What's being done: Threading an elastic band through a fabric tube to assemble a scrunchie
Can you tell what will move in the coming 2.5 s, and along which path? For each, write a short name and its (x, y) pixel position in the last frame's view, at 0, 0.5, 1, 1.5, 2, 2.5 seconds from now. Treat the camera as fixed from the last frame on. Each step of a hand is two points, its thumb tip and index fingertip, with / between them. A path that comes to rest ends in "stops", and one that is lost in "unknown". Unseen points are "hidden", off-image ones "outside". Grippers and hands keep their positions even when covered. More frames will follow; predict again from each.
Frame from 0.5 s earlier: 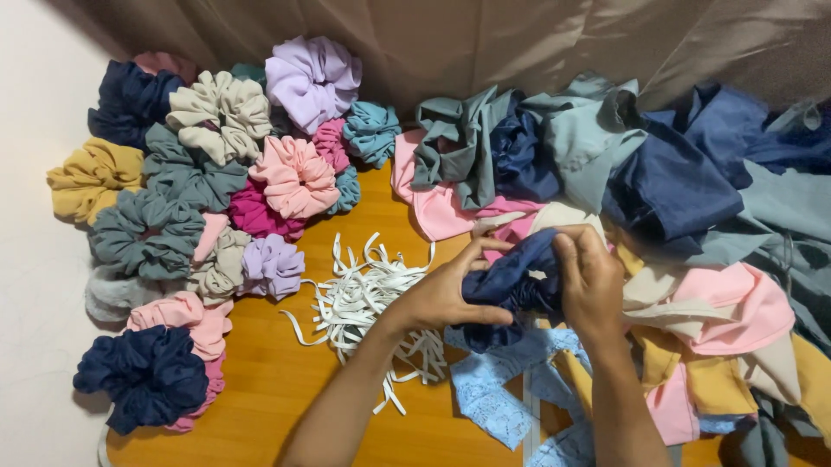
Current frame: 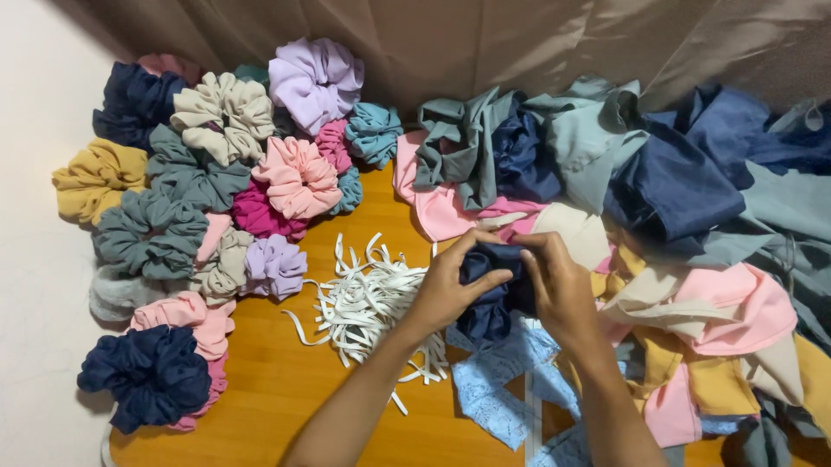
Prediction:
navy blue fabric tube: (496, 292) (492, 290) (499, 277) (509, 297) (504, 313) (504, 321)
left hand: (515, 277)/(507, 236) (510, 273)/(496, 239) (503, 255)/(496, 236) (503, 263)/(515, 240) (506, 264)/(501, 259) (499, 280)/(502, 259)
right hand: (524, 253)/(516, 235) (525, 251)/(516, 224) (537, 244)/(547, 235) (514, 276)/(531, 268) (517, 278)/(521, 251) (514, 292)/(488, 267)

